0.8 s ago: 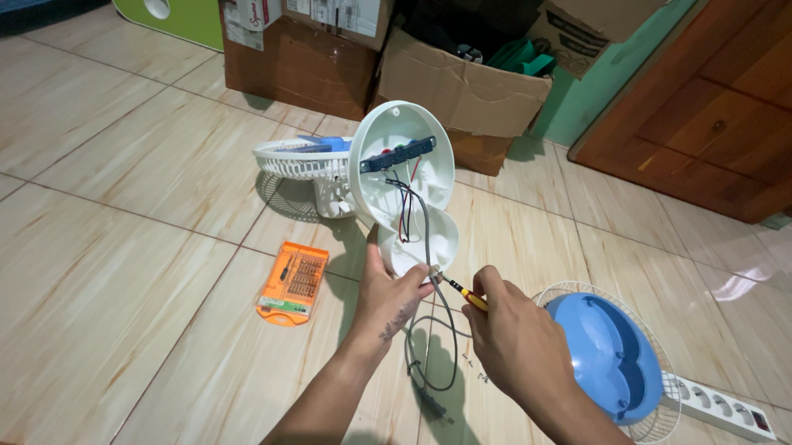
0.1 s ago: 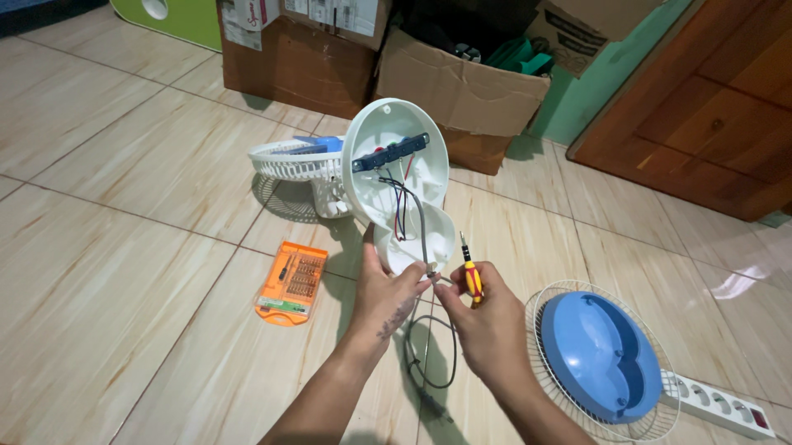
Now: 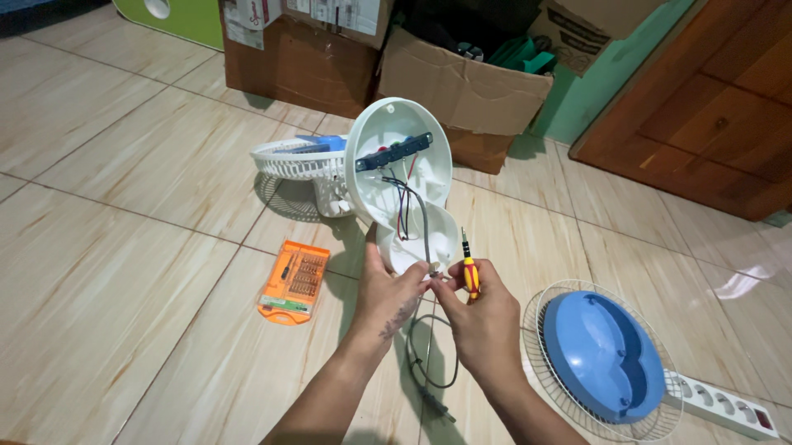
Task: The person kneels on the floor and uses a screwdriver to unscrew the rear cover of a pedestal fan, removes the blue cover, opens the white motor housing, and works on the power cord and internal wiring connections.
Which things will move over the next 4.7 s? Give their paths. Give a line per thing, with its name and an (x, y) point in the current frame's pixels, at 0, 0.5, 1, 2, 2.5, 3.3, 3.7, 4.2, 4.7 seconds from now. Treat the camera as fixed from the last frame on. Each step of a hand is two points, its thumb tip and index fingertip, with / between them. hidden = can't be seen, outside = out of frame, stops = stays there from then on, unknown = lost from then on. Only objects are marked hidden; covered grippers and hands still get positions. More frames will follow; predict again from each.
white fan body with power cord: (394, 180) (392, 180) (393, 183) (388, 199) (380, 201) (377, 201) (381, 203) (371, 192) (359, 174)
yellow and red screwdriver: (470, 271) (459, 268) (458, 266) (502, 345) (463, 350) (453, 352) (474, 353) (484, 330) (439, 296)
left hand: (423, 261)/(398, 232) (423, 261)/(402, 240) (425, 264)/(403, 243) (417, 277)/(390, 249) (410, 287)/(381, 252) (407, 287)/(383, 257) (410, 287)/(386, 257) (404, 272)/(381, 249) (395, 252)/(376, 237)
right hand: (435, 281)/(451, 276) (433, 275)/(444, 277) (436, 272)/(443, 278) (481, 355)/(483, 356) (452, 360)/(454, 359) (445, 360)/(449, 362) (462, 355)/(461, 357) (489, 342)/(467, 334) (435, 310)/(440, 300)

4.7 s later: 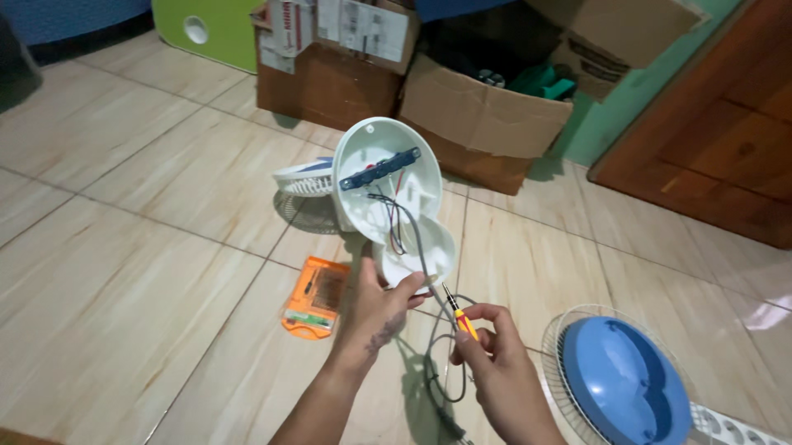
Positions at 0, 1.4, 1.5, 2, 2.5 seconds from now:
white fan body with power cord: (385, 197) (398, 193) (400, 193) (414, 195) (404, 189)
yellow and red screwdriver: (462, 319) (451, 307) (449, 306) (460, 305) (456, 294)
left hand: (418, 273)/(399, 258) (424, 266)/(408, 252) (425, 266)/(409, 252) (435, 277)/(417, 242) (430, 272)/(413, 242)
right hand: (458, 333)/(462, 323) (452, 316)/(455, 336) (453, 313)/(441, 341) (473, 305)/(457, 323) (462, 303)/(482, 313)

